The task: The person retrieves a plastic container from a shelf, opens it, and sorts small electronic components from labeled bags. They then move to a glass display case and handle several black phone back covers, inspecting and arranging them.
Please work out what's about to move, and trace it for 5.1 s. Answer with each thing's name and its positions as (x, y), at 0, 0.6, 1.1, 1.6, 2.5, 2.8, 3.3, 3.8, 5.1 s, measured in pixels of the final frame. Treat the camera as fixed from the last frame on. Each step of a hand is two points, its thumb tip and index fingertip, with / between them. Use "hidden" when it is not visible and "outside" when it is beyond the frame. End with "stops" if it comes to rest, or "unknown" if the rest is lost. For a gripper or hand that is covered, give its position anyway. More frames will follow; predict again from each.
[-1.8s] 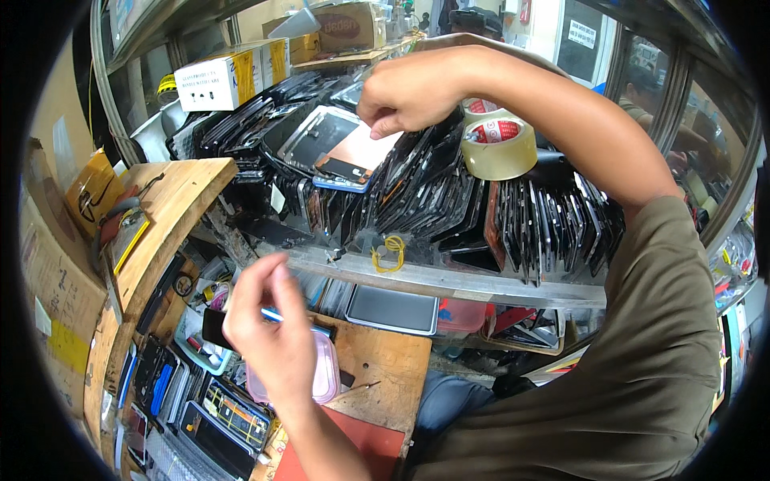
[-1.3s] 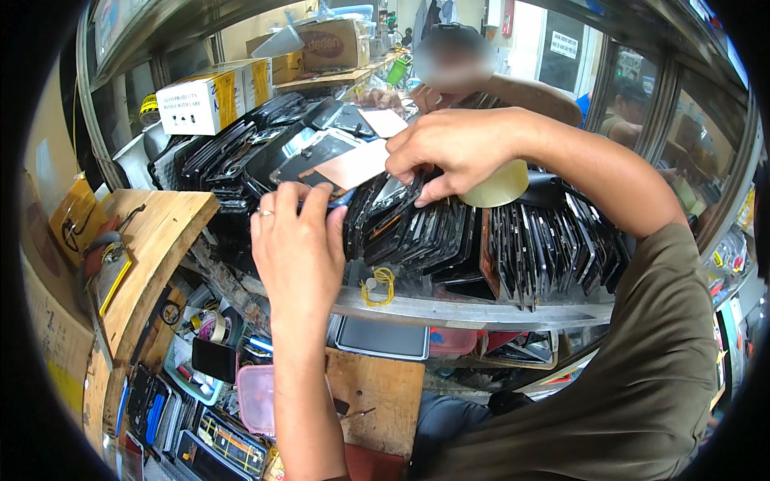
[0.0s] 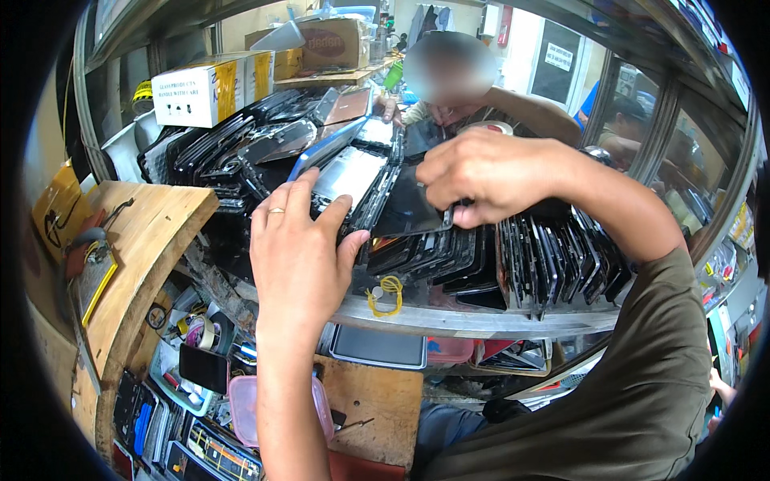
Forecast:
roll of clear packing tape: (502, 184) (502, 184) (502, 184) (487, 170) (418, 163) stops
black motorbike mirror: (550, 209) (550, 209) (550, 209) (550, 209) (503, 192) (521, 150) (643, 158) (640, 184) (640, 184)
copper-backed phone screen: (308, 158) (318, 157) (327, 155) (334, 173) stops
blue-edged phone frame: (327, 147) (354, 168) (351, 161) hidden hidden hidden hidden hidden hidden
row of upright phone screens: (559, 259) (559, 259) (559, 259) (559, 259) (559, 259) (559, 259) (559, 259) (551, 248) (546, 239)
left hand: (357, 237)/(340, 200) (370, 214)/(362, 200) (347, 198)/(347, 190) (391, 199)/(377, 187) (476, 295)/(485, 235) (472, 276)/(482, 229) (469, 273)/(480, 231) (468, 283)/(483, 236) (515, 290)/(538, 251)
right hand: (463, 219)/(457, 201) (417, 167)/(407, 153) (429, 164)/(418, 139) (490, 185)/(484, 159) (534, 219)/(485, 173) (539, 172)/(513, 130) (630, 181)/(658, 137) (533, 295)/(531, 264) (563, 282)/(561, 260)

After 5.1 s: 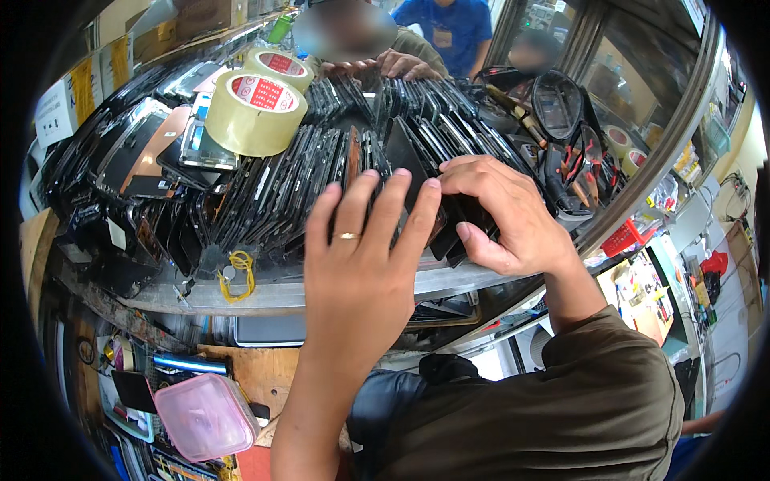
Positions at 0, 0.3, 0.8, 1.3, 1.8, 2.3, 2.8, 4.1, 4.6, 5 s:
row of upright phone screens: (433, 174) (443, 169) (451, 170) (446, 174) (474, 165) (476, 166) (448, 165) (474, 162) (471, 155) (467, 156)
left hand: (397, 243)/(417, 191) (389, 253)/(399, 213) (372, 260)/(399, 199) (355, 268)/(357, 219) (481, 238)/(500, 187) (467, 238)/(485, 185) (485, 226)/(508, 194) (480, 249)/(491, 211) (479, 265)/(501, 233) (473, 266)/(495, 237)
right hand: (461, 226)/(453, 199) (455, 235)/(462, 207) (440, 249)/(448, 213) (490, 261)/(493, 219) (543, 210)/(551, 183) (520, 231)/(536, 200) (542, 226)/(551, 197) (517, 240)/(528, 214) (525, 240)/(528, 218) (524, 244)/(526, 219)

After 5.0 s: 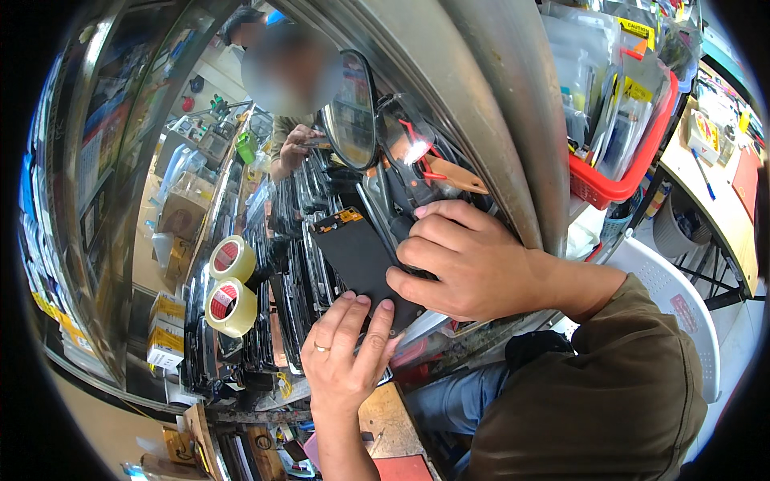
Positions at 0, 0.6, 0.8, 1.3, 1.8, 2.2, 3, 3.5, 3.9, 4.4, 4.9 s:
row of upright phone screens: (307, 274) (323, 257) (320, 258) (320, 257) (315, 276) (315, 270) (318, 274) (325, 270) (321, 265) (316, 253) (311, 254)
left hand: (394, 330)/(387, 305) (392, 303)/(361, 269) (392, 305)/(363, 275) (385, 290)/(360, 277) (402, 310)/(329, 259) (383, 303)/(323, 259) (377, 306)/(334, 271) (382, 311)/(370, 299) (379, 311)/(359, 263) (384, 294)/(359, 245) (376, 296)/(354, 240)
right hand: (423, 294)/(405, 273) (414, 285)/(378, 264) (415, 278)/(371, 248) (416, 273)/(378, 243) (420, 274)/(376, 239) (415, 273)/(348, 253) (424, 268)/(384, 248) (405, 257)/(368, 251) (409, 257)/(379, 242) (418, 254)/(392, 241) (414, 259)/(394, 248)

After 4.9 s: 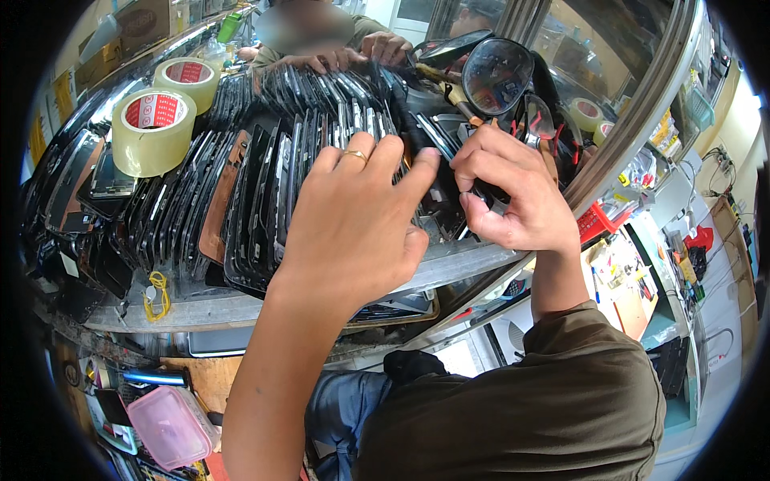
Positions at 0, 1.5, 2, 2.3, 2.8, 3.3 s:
row of upright phone screens: (351, 135) (347, 162) (363, 153) (355, 151) (345, 150) (345, 149)
black phone screen with copper flex cable: hidden (414, 149) (412, 168) (423, 155) (411, 151) (401, 161)
left hand: (399, 222)/(429, 154) (391, 239)/(394, 180) (372, 244)/(389, 176) (365, 245)/(381, 186) (364, 247)/(374, 202) (362, 245)/(371, 201)
right hand: (471, 204)/(468, 183) (468, 215)/(416, 168) (439, 215)/(418, 164) (440, 212)/(440, 190) (436, 220)/(423, 189) (416, 228)/(389, 184)

